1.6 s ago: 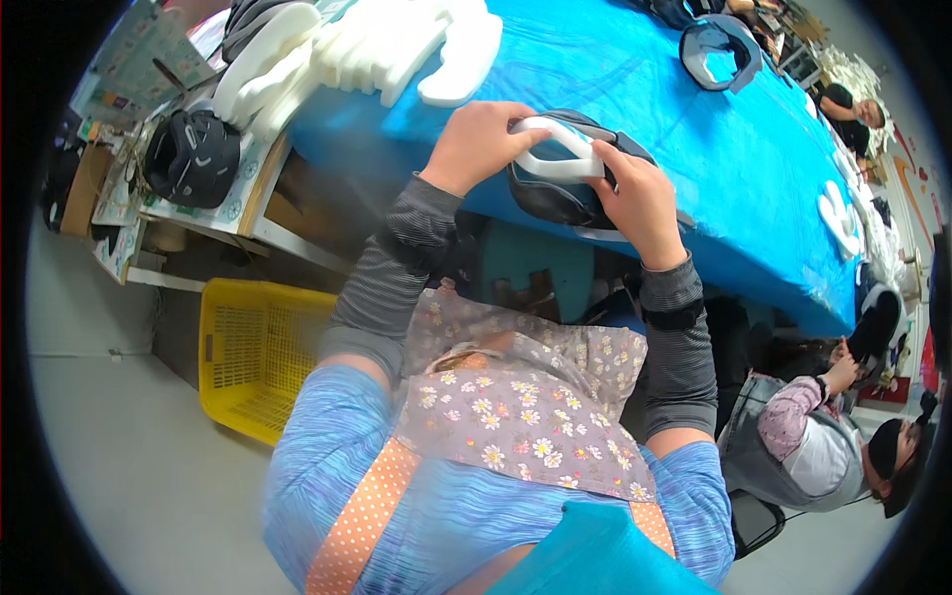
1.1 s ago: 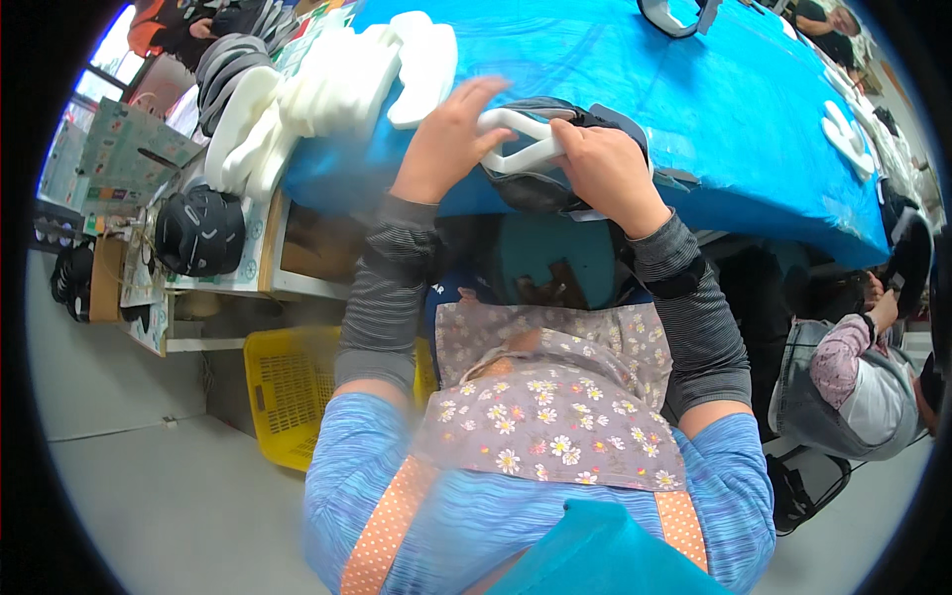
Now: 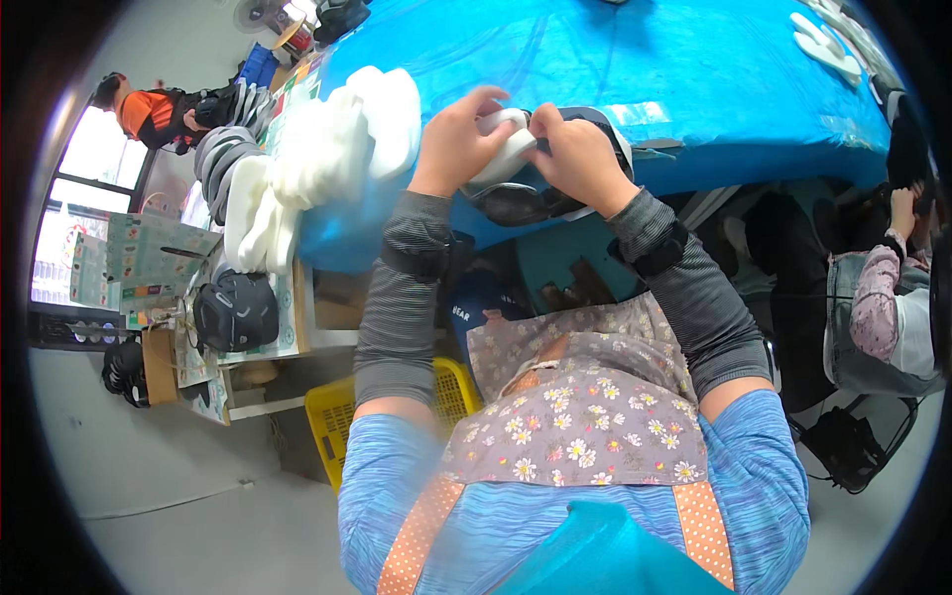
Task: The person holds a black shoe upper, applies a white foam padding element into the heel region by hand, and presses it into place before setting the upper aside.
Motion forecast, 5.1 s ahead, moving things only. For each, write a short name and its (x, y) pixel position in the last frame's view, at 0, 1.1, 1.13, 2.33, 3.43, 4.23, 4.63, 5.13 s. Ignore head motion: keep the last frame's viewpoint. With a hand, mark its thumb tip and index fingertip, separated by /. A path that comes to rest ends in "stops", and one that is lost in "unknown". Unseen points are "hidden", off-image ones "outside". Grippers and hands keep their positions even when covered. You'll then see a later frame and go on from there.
black shoe upper: (538, 186) (537, 187) (535, 187) (540, 191) (551, 196) (552, 192) (551, 173) (548, 164)
white foam heel padding: (503, 144) (488, 144) (486, 145) (481, 139) (474, 140) (481, 143) (477, 146) (442, 189)
left hand: (510, 122)/(507, 99) (459, 192)/(467, 163) (457, 192)/(466, 166) (486, 197)/(491, 138) (515, 189)/(509, 172) (522, 211)/(515, 182) (526, 219)/(525, 202) (499, 238)/(504, 219)
right hand: (526, 151)/(538, 127) (517, 153)/(523, 136) (516, 154)/(520, 138) (522, 159)/(520, 153) (525, 173)/(531, 168) (552, 163)/(545, 175) (554, 155)/(543, 160) (588, 127)/(580, 125)

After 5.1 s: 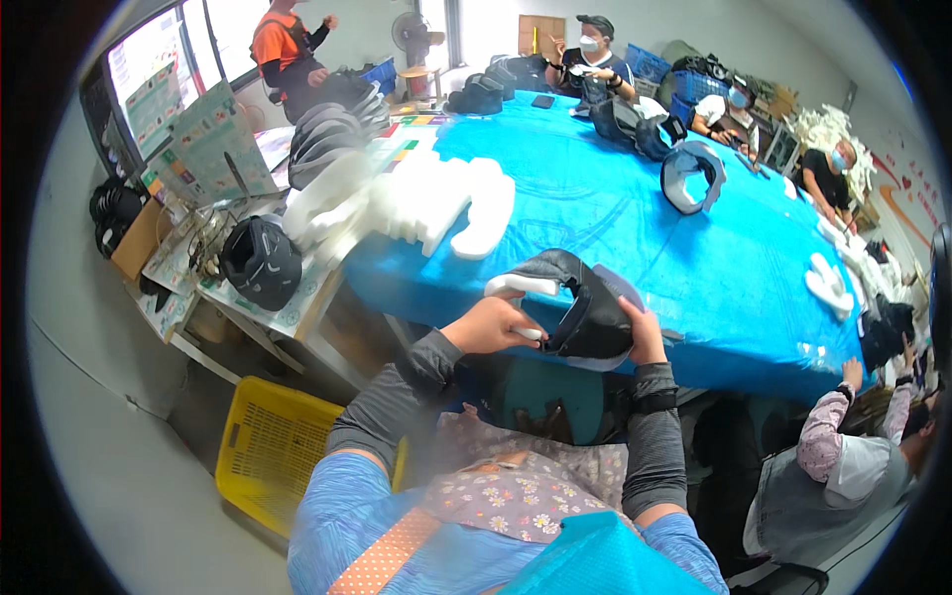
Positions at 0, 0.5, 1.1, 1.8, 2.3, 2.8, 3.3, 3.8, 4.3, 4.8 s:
black shoe upper: (588, 312) (594, 333) (560, 289) (603, 342) (607, 338) (628, 376) (659, 381) (643, 429) (631, 422) (672, 441)
white foam heel padding: (513, 289) (501, 270) (481, 240) (565, 369) (587, 352) (599, 339) (610, 327) (611, 429) (614, 428) (698, 447)
left hand: (533, 345)/(543, 333) (543, 346)/(536, 336) (547, 343)/(540, 311) (427, 287)/(460, 285) (512, 289)/(515, 287) (541, 333)/(550, 321) (525, 325)/(509, 360) (587, 459)/(565, 459) (589, 459)/(570, 465) (597, 499)/(585, 484)
right hand: (624, 299)/(617, 296) (640, 304)/(614, 293) (608, 344)/(599, 355) (717, 407)/(711, 388) (716, 386)/(709, 380) (732, 399)/(726, 380) (711, 405)/(702, 398) (653, 457)/(663, 445) (622, 487)/(641, 450) (646, 467)/(652, 447)

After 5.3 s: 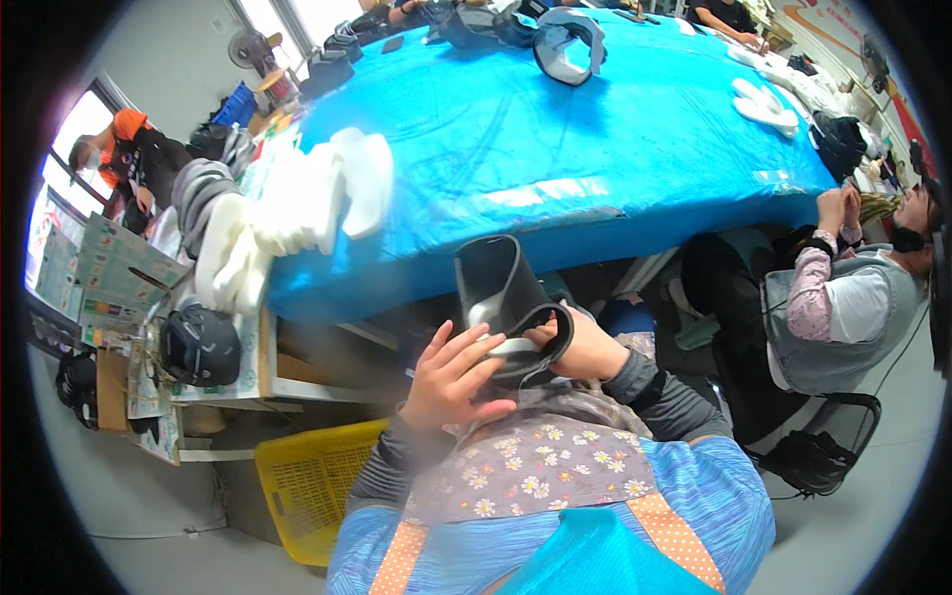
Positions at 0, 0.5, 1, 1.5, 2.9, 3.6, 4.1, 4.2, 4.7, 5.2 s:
black shoe upper: (513, 305) (505, 335) (506, 341) (511, 341) (513, 345) (517, 347) (515, 350) (514, 349) (522, 352) (524, 351)
white foam heel padding: (498, 330) (481, 332) (467, 334) hidden hidden hidden hidden hidden hidden hidden
left hand: (515, 404)/(497, 364) (507, 384)/(494, 366) (505, 372)/(501, 348) (509, 359)/(499, 340) (509, 333)/(505, 317) (505, 331)/(505, 321) (512, 329)/(512, 317) (512, 331)/(511, 318) (518, 323)/(508, 314) (517, 323)/(505, 316)
right hand: (542, 358)/(533, 345) (531, 362)/(525, 349) (530, 359)/(521, 345) (529, 346)/(524, 336) (516, 333)/(529, 340) (514, 330)/(528, 340) (517, 329)/(531, 341) (518, 330)/(532, 341) (523, 326)/(540, 337) (525, 326)/(540, 334)

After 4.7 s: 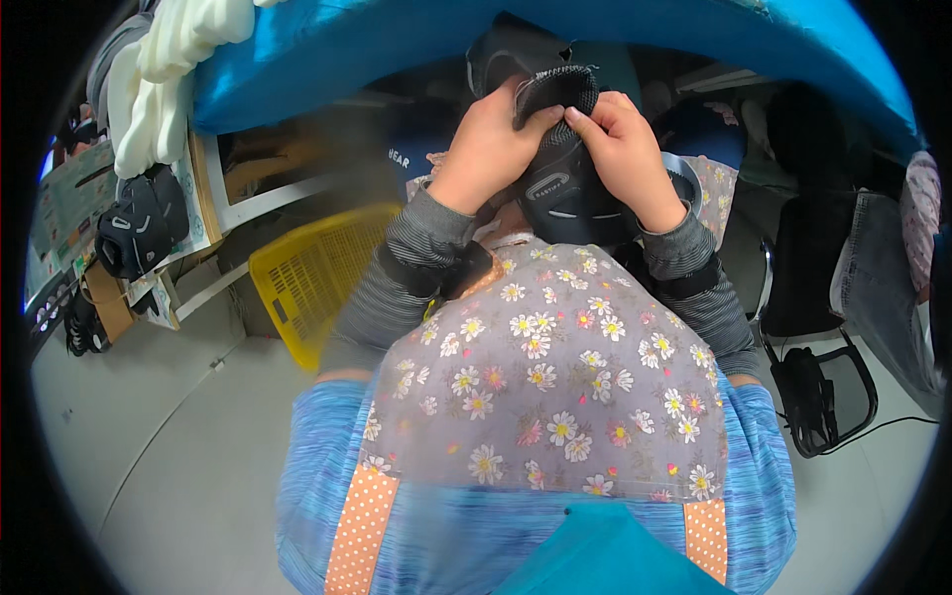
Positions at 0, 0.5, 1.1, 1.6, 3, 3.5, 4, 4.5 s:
black shoe upper: (558, 156) (561, 156) (560, 169) (558, 162) (543, 167) (559, 160) (558, 163) (568, 121)
left hand: (558, 111)/(542, 91) (557, 113)/(537, 95) (559, 124)/(543, 100) (557, 118)/(542, 97) (539, 125)/(543, 109) (557, 123)/(536, 97) (550, 116)/(541, 83) (496, 81)/(530, 72)
right hand: (566, 117)/(589, 137) (569, 118)/(592, 135) (569, 132)/(587, 144) (565, 123)/(585, 138) (549, 130)/(570, 146) (567, 129)/(591, 145) (562, 119)/(581, 111) (636, 187)/(613, 162)

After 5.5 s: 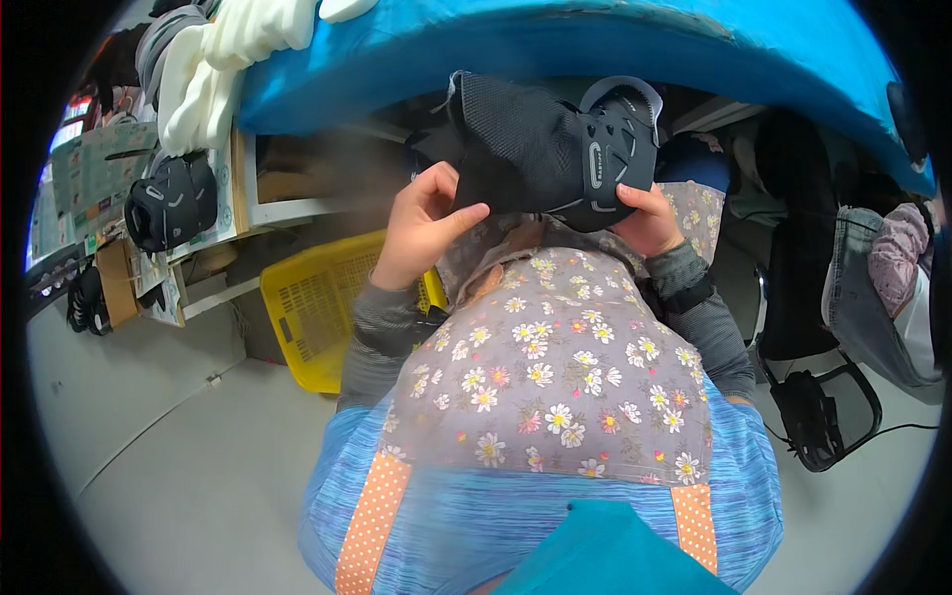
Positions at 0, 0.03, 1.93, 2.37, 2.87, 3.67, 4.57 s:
black shoe upper: (550, 152) (550, 152) (585, 150) (574, 162) (564, 169) (582, 152) (583, 158)
left hand: (482, 202)/(464, 194) (484, 199)/(470, 192) (560, 55)/(539, 58) (529, 59)/(508, 67) (538, 85)/(523, 87) (568, 69)/(541, 82) (564, 81)/(553, 81)
right hand: (622, 185)/(597, 154) (622, 183)/(597, 153) (604, 214)/(575, 188) (599, 198)/(569, 174) (585, 208)/(567, 189) (607, 185)/(586, 168) (609, 172)/(585, 164)

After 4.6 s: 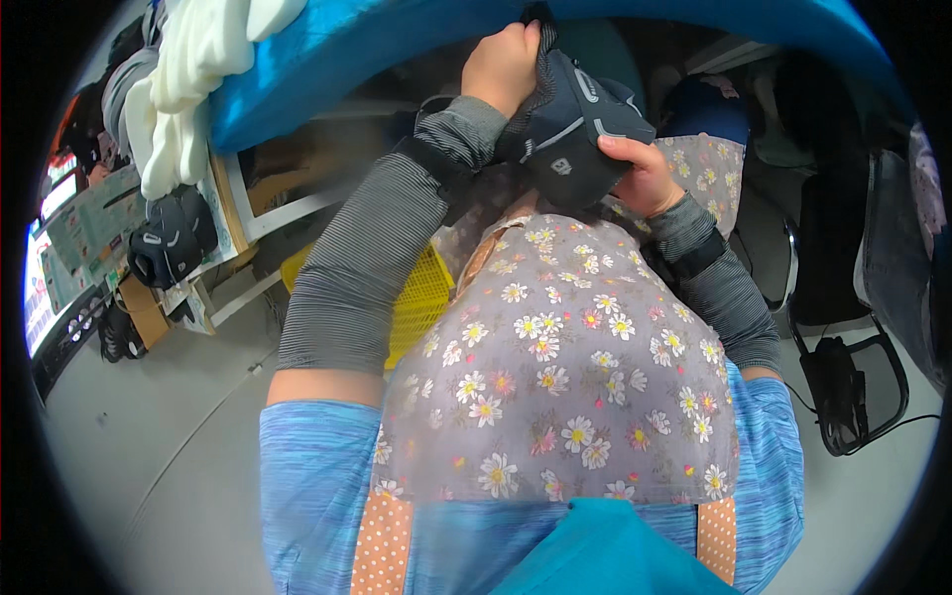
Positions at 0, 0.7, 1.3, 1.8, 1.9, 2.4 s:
right hand: (602, 137)/(574, 131) (607, 140)/(582, 130) (616, 133)/(584, 128) stops

